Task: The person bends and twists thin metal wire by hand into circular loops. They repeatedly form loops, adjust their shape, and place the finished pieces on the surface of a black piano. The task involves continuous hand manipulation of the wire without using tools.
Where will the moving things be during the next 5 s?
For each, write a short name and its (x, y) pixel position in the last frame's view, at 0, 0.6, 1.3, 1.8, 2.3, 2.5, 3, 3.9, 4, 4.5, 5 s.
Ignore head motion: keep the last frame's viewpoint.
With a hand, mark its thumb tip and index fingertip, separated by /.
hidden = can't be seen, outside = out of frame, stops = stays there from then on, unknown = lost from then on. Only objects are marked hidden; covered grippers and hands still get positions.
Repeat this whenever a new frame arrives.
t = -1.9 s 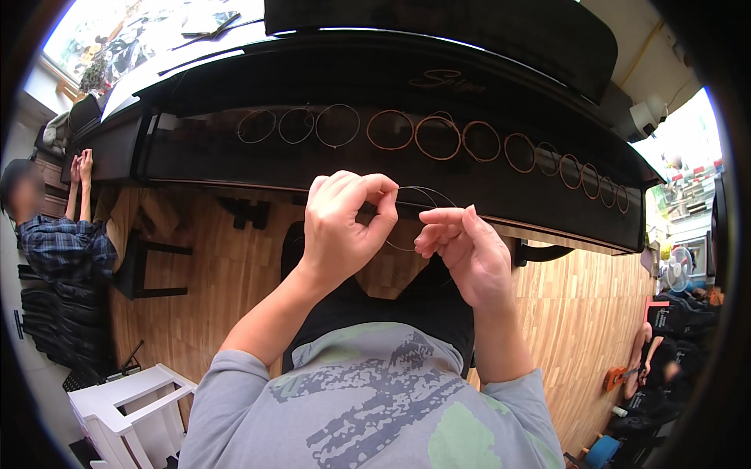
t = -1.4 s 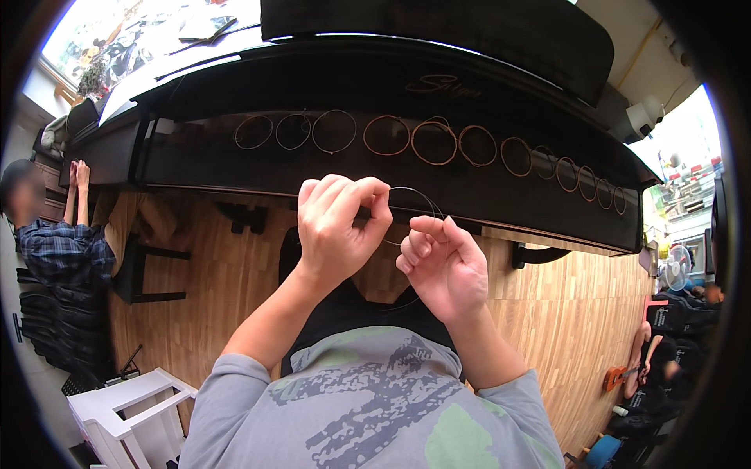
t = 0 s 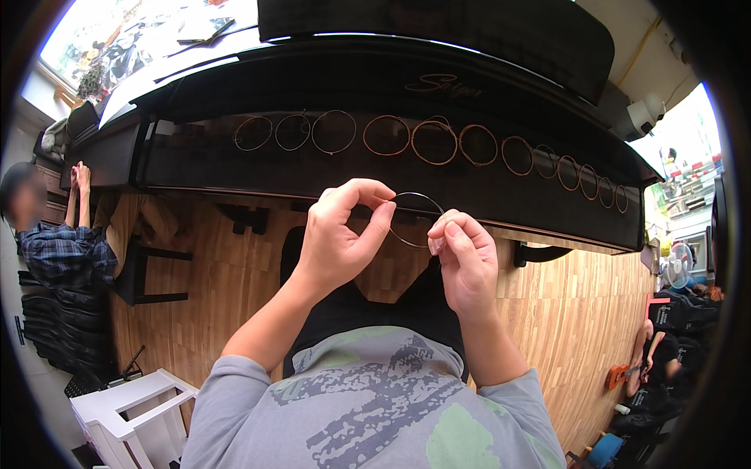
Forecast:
thin silver wire loop: (415, 219) (413, 239) (379, 226) (381, 240) (406, 250) (403, 243) (397, 237) (405, 231) (410, 232) (408, 250) (408, 251)
left hand: (385, 208)/(387, 199) (415, 244)/(423, 240) (347, 208)/(359, 218) (351, 222)/(358, 233) (401, 262)/(405, 270) (401, 256)/(408, 256) (396, 240)/(410, 239) (393, 224)/(403, 225) (394, 224)/(404, 225) (389, 237)/(397, 245) (383, 241)/(390, 249)
right hand: (452, 225)/(436, 235) (420, 255)/(417, 261) (403, 268)/(405, 259) (411, 267)/(427, 257) (430, 240)/(435, 247) (421, 252)/(410, 244) (409, 255)/(412, 244) (459, 247)/(467, 260) (442, 260)/(452, 271) (456, 246)/(438, 230) (448, 236)/(417, 253)

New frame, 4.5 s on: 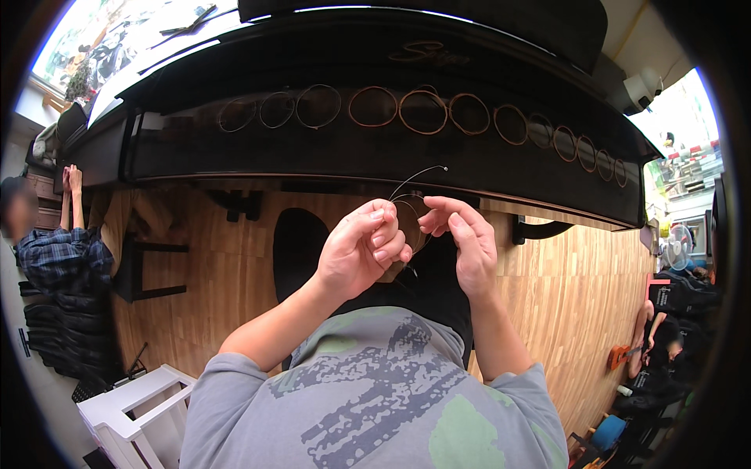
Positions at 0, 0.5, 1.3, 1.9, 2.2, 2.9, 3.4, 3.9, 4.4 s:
thin silver wire loop: (399, 223) (399, 223) (400, 229) (401, 239) (401, 246) (403, 243) (402, 243) (391, 224) (379, 199)
left hand: (378, 209)/(387, 218) (371, 213)/(380, 222) (373, 210)/(387, 223) (389, 220)/(401, 235) (391, 219)/(401, 236) (388, 216)/(397, 229) (387, 216)/(395, 229) (371, 201)/(380, 211) (348, 179)/(361, 184)
right hand: (451, 217)/(430, 202) (441, 207)/(409, 226) (425, 209)/(413, 227) (410, 206)/(398, 207) (405, 206)/(407, 215) (440, 152)/(436, 163) unknown

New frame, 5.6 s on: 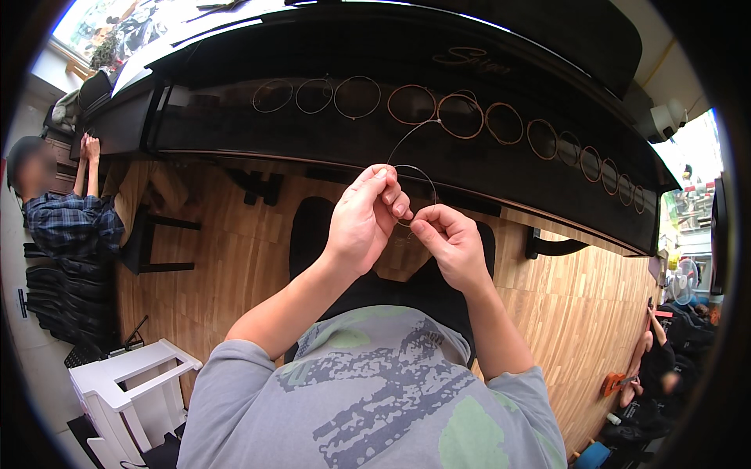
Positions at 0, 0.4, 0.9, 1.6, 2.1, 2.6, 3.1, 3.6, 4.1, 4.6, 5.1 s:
thin silver wire loop: (410, 196) (406, 198) (408, 210) (418, 215) (422, 220) (424, 220) (426, 221) (424, 218) (417, 215) (417, 223) (414, 216)
left hand: (385, 171)/(389, 179) (383, 171)/(388, 180) (389, 183)/(394, 194) (400, 188)/(405, 200) (405, 190)/(413, 204) (406, 193)/(412, 206) (406, 195)/(412, 209) (402, 191)/(408, 204) (398, 187)/(401, 199) (412, 202)/(416, 217) (403, 195)/(410, 208)
right hand: (416, 224)/(412, 224) (416, 234)/(415, 232) (446, 248)/(457, 249) (454, 220)/(452, 201) (441, 219)/(457, 197) (449, 211)/(449, 210) (439, 225)/(431, 221) (453, 212)/(443, 210) (463, 267)/(462, 251) (531, 230)/(530, 209) (424, 243)/(425, 230)

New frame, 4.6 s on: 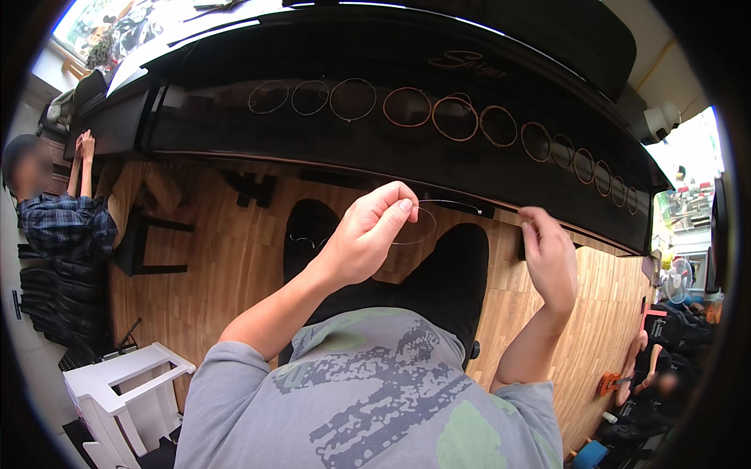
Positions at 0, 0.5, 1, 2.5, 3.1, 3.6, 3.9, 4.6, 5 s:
thin silver wire loop: (412, 224) (409, 218) (417, 216) (421, 226) (409, 212) (406, 206) (409, 213) (416, 214) (414, 217)
left hand: (407, 203)/(411, 218) (398, 196)/(405, 210) (398, 198)/(402, 213) (402, 213)/(409, 202) (384, 188)/(393, 206) (382, 190)/(387, 205) (388, 203)/(390, 211) (386, 188)/(390, 206) (387, 190)/(391, 207)
right hand: (524, 230)/(523, 210) (419, 244)/(420, 231) (431, 218)/(440, 215) (450, 197)/(433, 197) (436, 199)/(435, 186) (440, 211)/(436, 200) (429, 230)/(429, 227) (435, 217)/(442, 204) (448, 215)/(439, 204)

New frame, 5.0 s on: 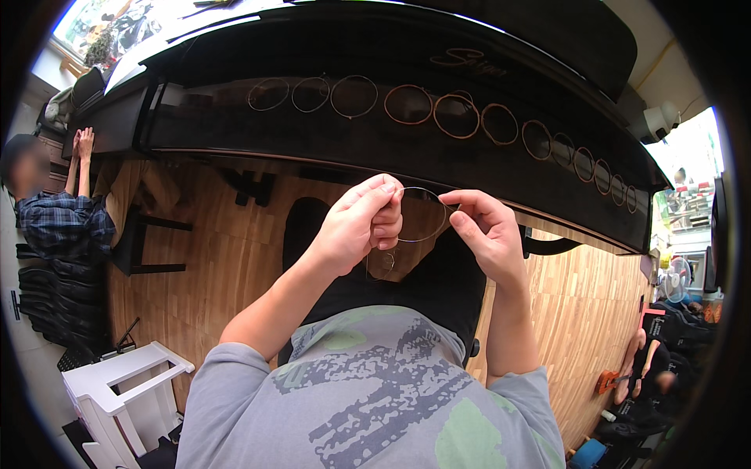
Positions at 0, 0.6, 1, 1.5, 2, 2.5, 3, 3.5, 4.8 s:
thin silver wire loop: (418, 213) (433, 216) (429, 217) (419, 201) (404, 171) (407, 172) (404, 204) (414, 202) (426, 209)
left hand: (390, 186)/(394, 203) (397, 210)/(411, 215) (391, 212)/(402, 204) (394, 187)/(406, 189) (368, 153)/(382, 151) (373, 154)/(386, 154) (383, 176)/(390, 179) (389, 178)/(396, 180) (416, 185)/(418, 189)
right hand: (452, 212)/(443, 200) (455, 192)/(443, 209) (450, 187)/(433, 199) (435, 196)/(427, 192) (380, 263)/(371, 268) (435, 224)/(420, 219) (384, 258)/(368, 264) (425, 244)/(421, 235) (445, 202)/(436, 195)

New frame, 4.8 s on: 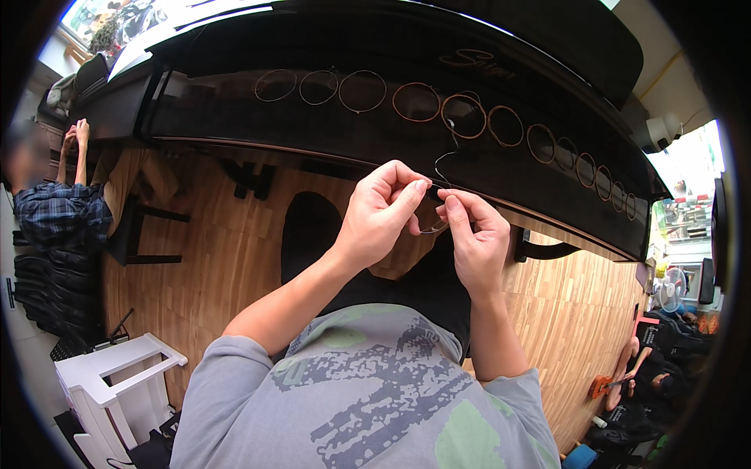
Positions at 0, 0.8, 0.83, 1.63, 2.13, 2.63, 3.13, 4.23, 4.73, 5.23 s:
left hand: (423, 183)/(425, 188) (423, 186)/(426, 190) (423, 188)/(427, 191) (406, 187)/(418, 177) (405, 184)/(423, 169) (428, 224)/(438, 221) (411, 232)/(414, 228) (407, 207)/(413, 197) (416, 232)/(412, 230) (420, 219)/(413, 209)
right hand: (451, 202)/(442, 194) (450, 192)/(437, 193) (450, 192)/(438, 190) (449, 189)/(436, 192) (457, 186)/(442, 189) (455, 186)/(445, 188) (441, 193)/(431, 194) (446, 194)/(433, 197) (438, 196)/(429, 199) (432, 200)/(424, 198)

